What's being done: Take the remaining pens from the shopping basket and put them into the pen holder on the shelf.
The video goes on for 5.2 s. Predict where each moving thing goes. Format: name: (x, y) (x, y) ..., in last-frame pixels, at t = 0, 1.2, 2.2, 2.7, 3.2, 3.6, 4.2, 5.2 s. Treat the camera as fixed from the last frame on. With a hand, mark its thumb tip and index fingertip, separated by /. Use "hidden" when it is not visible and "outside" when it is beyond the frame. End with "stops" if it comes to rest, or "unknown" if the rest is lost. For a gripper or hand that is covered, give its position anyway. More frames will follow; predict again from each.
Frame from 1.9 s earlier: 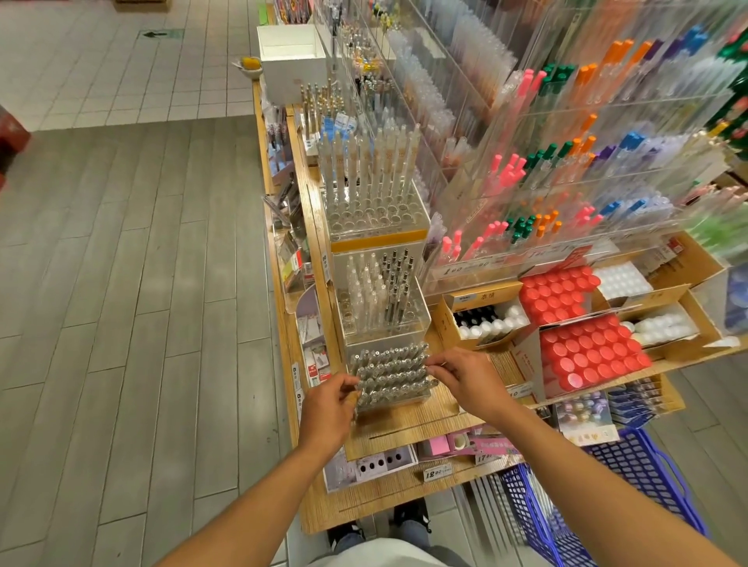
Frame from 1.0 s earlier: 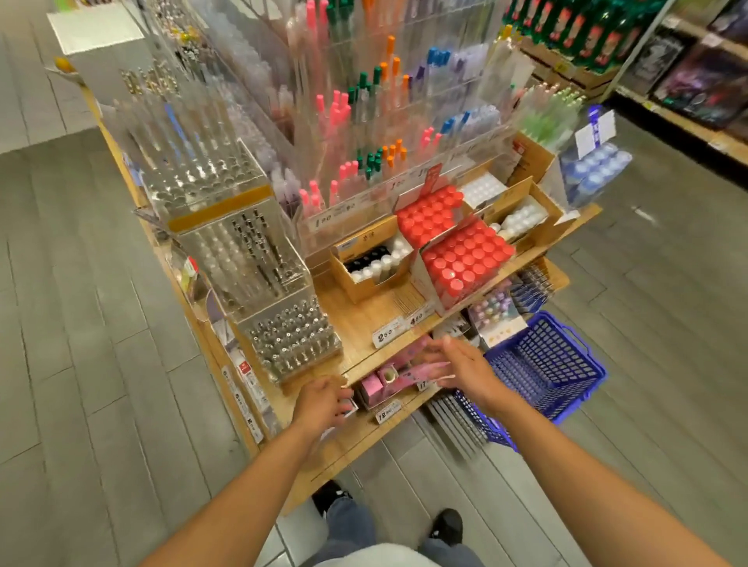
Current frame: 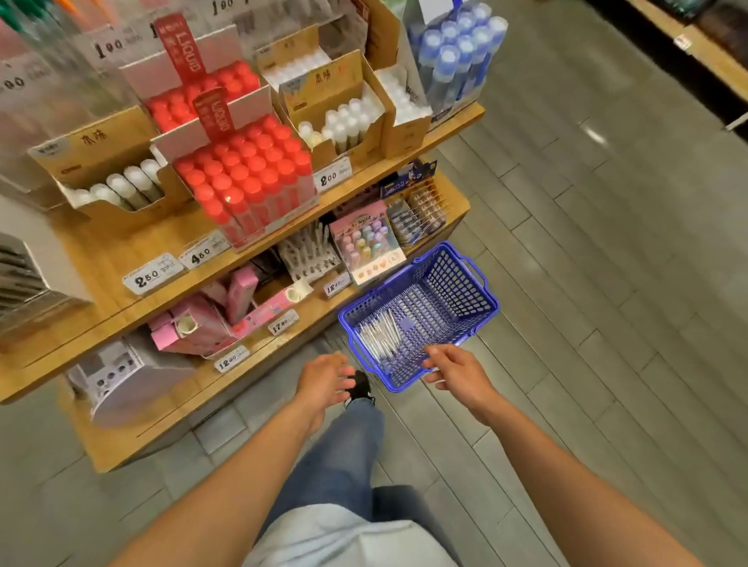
left hand: (338, 356)/(350, 361) (362, 312)/(366, 311) (370, 316)/(372, 314) (364, 317)/(366, 315) (366, 318)/(368, 316) (372, 308)/(372, 313) (361, 313)/(366, 316) (369, 309)/(367, 315)
right hand: (430, 349)/(423, 355) (386, 340)/(385, 339) (380, 325)/(382, 327) (398, 326)/(400, 321) (393, 323)/(399, 327) (383, 332)/(385, 329) (395, 320)/(398, 323) (388, 323)/(389, 325)

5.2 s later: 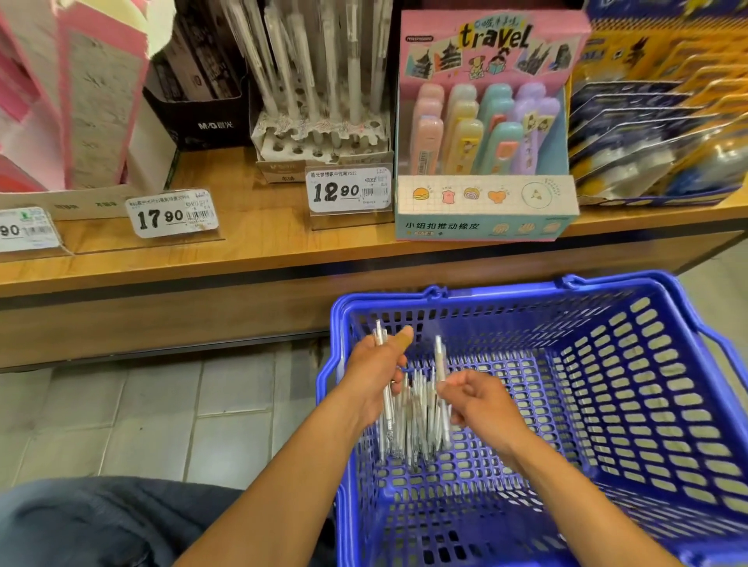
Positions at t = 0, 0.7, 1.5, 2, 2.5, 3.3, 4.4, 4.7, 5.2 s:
bunch of white pens: (386, 380) (385, 389) (392, 386) (393, 389) (394, 394) (396, 397) stops
left hand: (409, 328)/(400, 342) (407, 337)/(401, 347) (423, 337)/(397, 343) (404, 354)/(401, 352) (418, 356)/(405, 354) (441, 337)/(400, 346) (414, 360)/(400, 356) (416, 353)/(408, 359) (429, 356)/(400, 353)
right hand: (437, 385)/(439, 393) (458, 402)/(461, 400) (422, 379)/(420, 363) (436, 381)/(435, 388) (446, 407)/(460, 399) (404, 386)/(410, 375) (442, 408)/(452, 408) (443, 381)/(447, 373) (400, 390)/(408, 383)

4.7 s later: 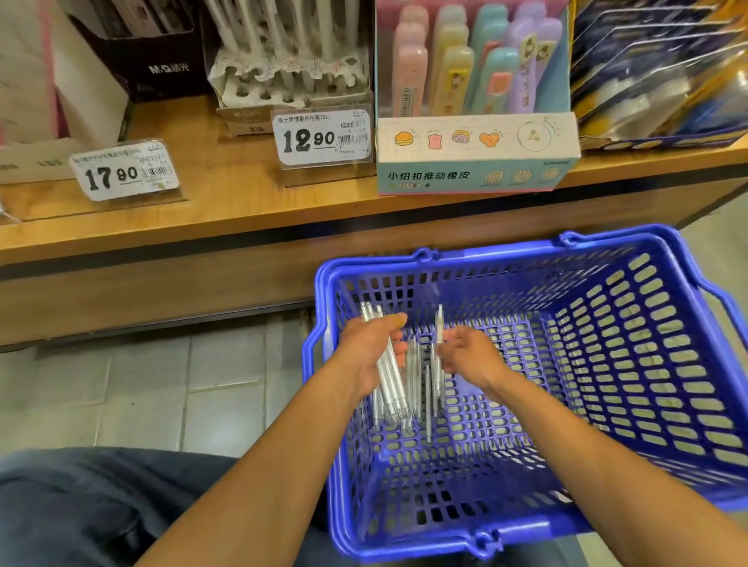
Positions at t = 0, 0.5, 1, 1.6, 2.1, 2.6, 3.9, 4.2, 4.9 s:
left hand: (407, 319)/(399, 326) (420, 321)/(391, 320) (402, 333)/(381, 328) (423, 324)/(393, 329) (434, 302)/(391, 317) (406, 337)/(390, 327) (430, 311)/(375, 315) (407, 333)/(394, 326) (410, 331)/(399, 329)
right hand: (436, 346)/(440, 339) (390, 357)/(398, 349) (449, 363)/(448, 361) (440, 363)/(454, 365) (405, 355)/(405, 341) (443, 367)/(443, 374) (403, 343)/(409, 340) (422, 338)/(424, 343) (425, 355)/(426, 352)

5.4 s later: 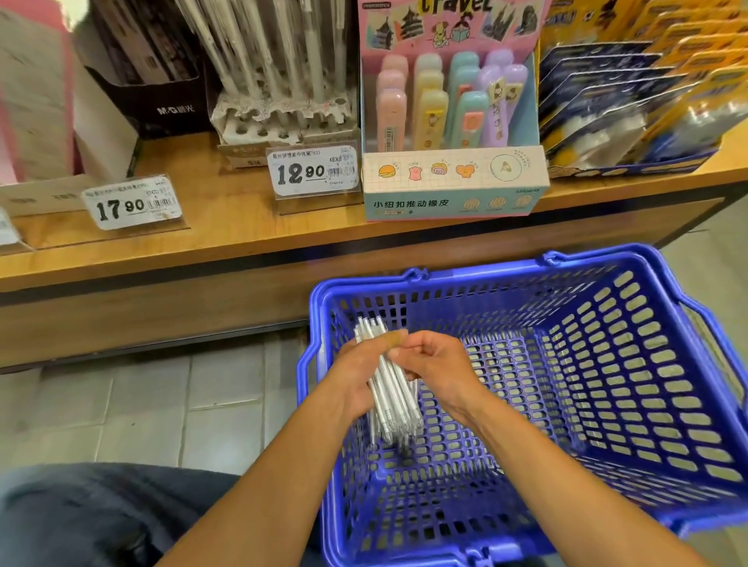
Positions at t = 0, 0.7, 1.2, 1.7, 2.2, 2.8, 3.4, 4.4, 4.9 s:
bunch of white pens: (388, 380) (390, 379) (391, 379) (387, 370) (389, 372) (386, 371) (360, 370) hidden hidden
white pen: hidden hidden hidden hidden (434, 388) (447, 383) (469, 395) hidden hidden
left hand: (417, 333)/(391, 337) (407, 340)/(399, 341) (413, 337)/(409, 342) (410, 340)/(410, 343) (416, 343)/(389, 335) (414, 336)/(372, 324) (398, 337)/(375, 328) unknown
right hand: (386, 355)/(391, 351) (424, 386)/(430, 381) (427, 348)/(431, 343) (401, 348)/(402, 345) (436, 381)/(447, 376) (443, 386)/(463, 364) (472, 361)/(468, 371) unknown

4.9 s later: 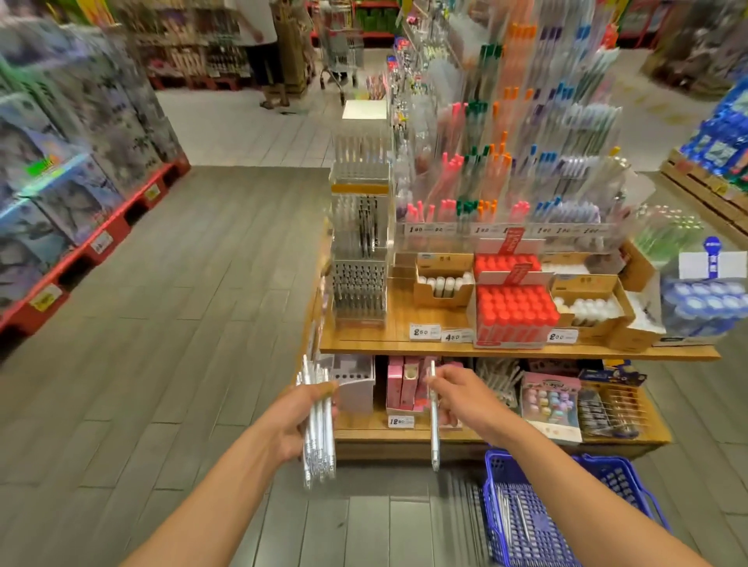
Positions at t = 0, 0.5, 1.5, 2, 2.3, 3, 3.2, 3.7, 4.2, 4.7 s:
bunch of white pens: (317, 423) (315, 319) (338, 192) (339, 186) (343, 183) (348, 182) (349, 179) (350, 166) (344, 177) (344, 176)
white pen: (434, 413) (391, 308) (392, 132) (382, 150) (386, 149) (384, 150) hidden hidden hidden hidden
white pen: hidden hidden hidden hidden hidden hidden hidden (363, 161) (377, 117) (374, 136)
left hand: (341, 388)/(341, 395) (331, 289)/(335, 299) (351, 174)/(351, 182) (350, 169)/(351, 171) (355, 167)/(356, 169) (362, 164)/(364, 168) (364, 161)/(364, 166) (367, 144)/(372, 154) (358, 163)/(363, 165) (358, 163)/(358, 163)
right hand: (428, 377)/(423, 388) (385, 284)/(385, 293) (395, 120)/(397, 124) (381, 144)/(387, 147) (382, 145)/(387, 150) (387, 159)/(392, 161) (374, 147)/(377, 152) (362, 135)/(368, 145) (388, 96)/(390, 97) (373, 124)/(377, 124)

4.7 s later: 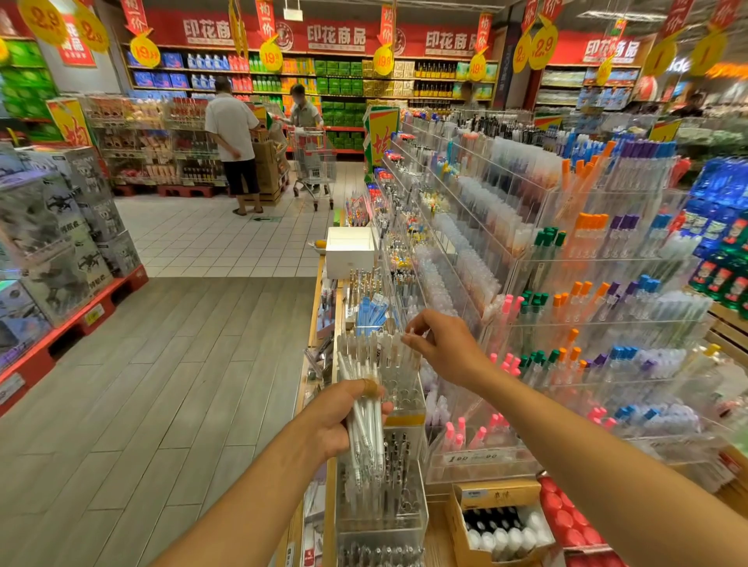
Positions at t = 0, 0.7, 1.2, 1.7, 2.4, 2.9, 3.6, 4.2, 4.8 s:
bunch of white pens: (365, 421) (368, 419) (371, 417) (357, 429) (350, 427) (353, 424) (357, 420) (362, 422) (343, 424)
white pen: hidden hidden (390, 405) (401, 357) (392, 338) (387, 359) (384, 360) hidden hidden
white pen: hidden hidden hidden hidden hidden hidden hidden (383, 392) (400, 341)
left hand: (385, 397)/(385, 397) (391, 392)/(397, 394) (398, 394)/(405, 393) (378, 393)/(383, 400) (370, 404)/(380, 403) (371, 403)/(384, 401) (377, 400)/(383, 397) (385, 395)/(389, 390) (354, 388)/(364, 390)
right hand: (403, 335)/(410, 334) (410, 342)/(413, 331) (394, 373)/(390, 378) (417, 316)/(414, 324) (395, 318)/(400, 315) (390, 343)/(391, 336) (383, 337)/(388, 326) (386, 360)/(385, 369) (400, 324)/(400, 328)

